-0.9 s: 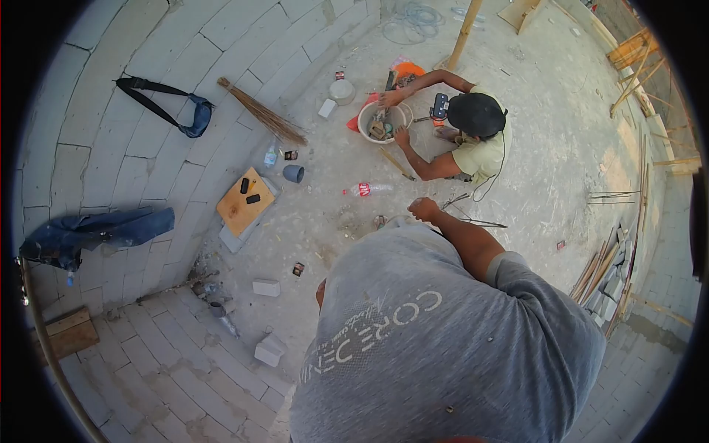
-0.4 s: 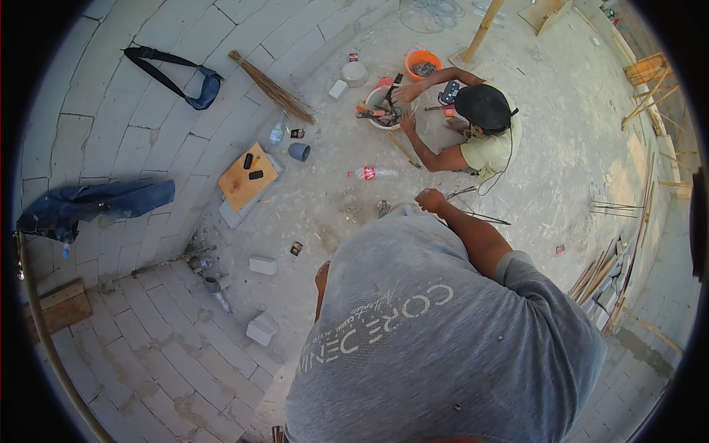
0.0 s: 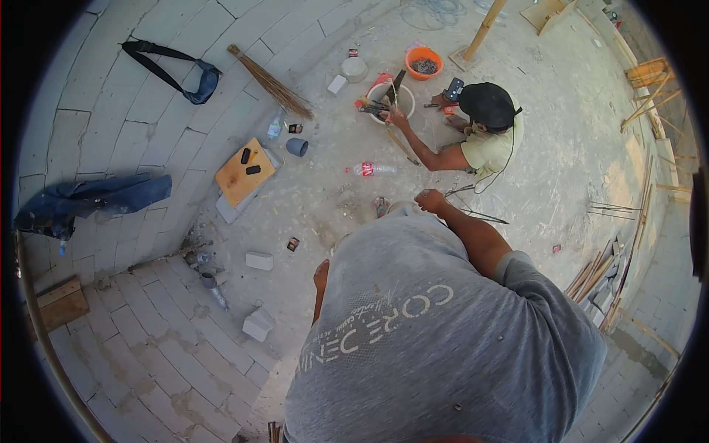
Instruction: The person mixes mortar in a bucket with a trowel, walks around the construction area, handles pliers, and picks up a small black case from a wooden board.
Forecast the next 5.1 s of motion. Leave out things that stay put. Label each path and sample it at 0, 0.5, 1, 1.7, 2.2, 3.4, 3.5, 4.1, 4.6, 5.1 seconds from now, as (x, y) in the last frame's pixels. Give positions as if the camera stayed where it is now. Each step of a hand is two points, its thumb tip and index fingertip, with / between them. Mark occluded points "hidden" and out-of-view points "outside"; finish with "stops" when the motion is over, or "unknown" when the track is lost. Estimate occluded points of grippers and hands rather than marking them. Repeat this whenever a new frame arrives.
small black case: (253, 169) (253, 169) (253, 169) (253, 169) (253, 169) (254, 170) (256, 170) (258, 155) (261, 168) (289, 177)
right hand: (414, 197)/(417, 200) (413, 191)/(415, 193) (408, 191)/(410, 193) (398, 200)/(395, 208) (368, 198)/(374, 199) (307, 214)/(330, 195) (306, 213)/(329, 194) (309, 211)/(332, 193) (316, 210)/(337, 195) (316, 196)/(331, 187)

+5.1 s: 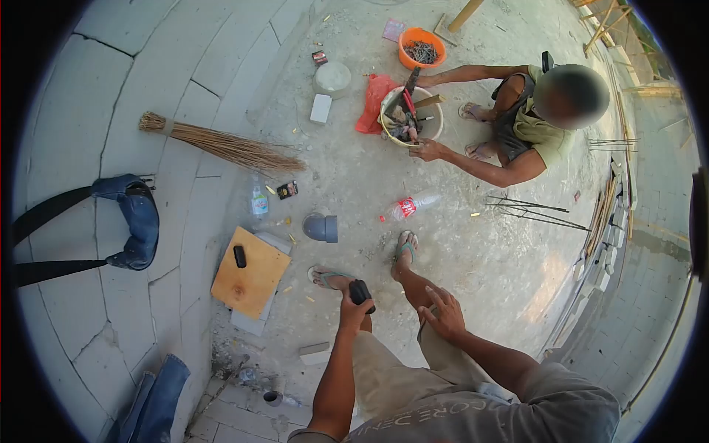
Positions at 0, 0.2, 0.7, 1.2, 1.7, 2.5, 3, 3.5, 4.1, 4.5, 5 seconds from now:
small black case: (361, 295) (439, 320) (458, 335) (305, 357) (340, 316) (337, 328) (365, 340) (340, 317) (290, 215) (347, 57) (612, 20)
white bucket of tools: (411, 115) (411, 115) (411, 115) (411, 115) (411, 115) (411, 115) (411, 115) (411, 115) (409, 119) (409, 119) (440, 192)
left hand: (370, 297)/(359, 283) (445, 332)/(434, 303) (455, 335)/(446, 307) (313, 339)/(305, 339) (344, 302)/(334, 290) (343, 319)/(335, 317) (368, 326)/(356, 318) (346, 306)/(322, 287) (293, 215)/(290, 226) (321, 56)/(349, 73) outside/(569, 6)
right hand: (424, 308)/(431, 284) (427, 312)/(420, 304) (478, 311)/(475, 297) (486, 336)/(478, 323) (495, 324)/(486, 325) (508, 321)/(500, 305) (525, 323)/(518, 316) (527, 250)/(522, 245) (382, 127)/(388, 129) (405, 122)/(408, 130) (466, 196)/(459, 205)

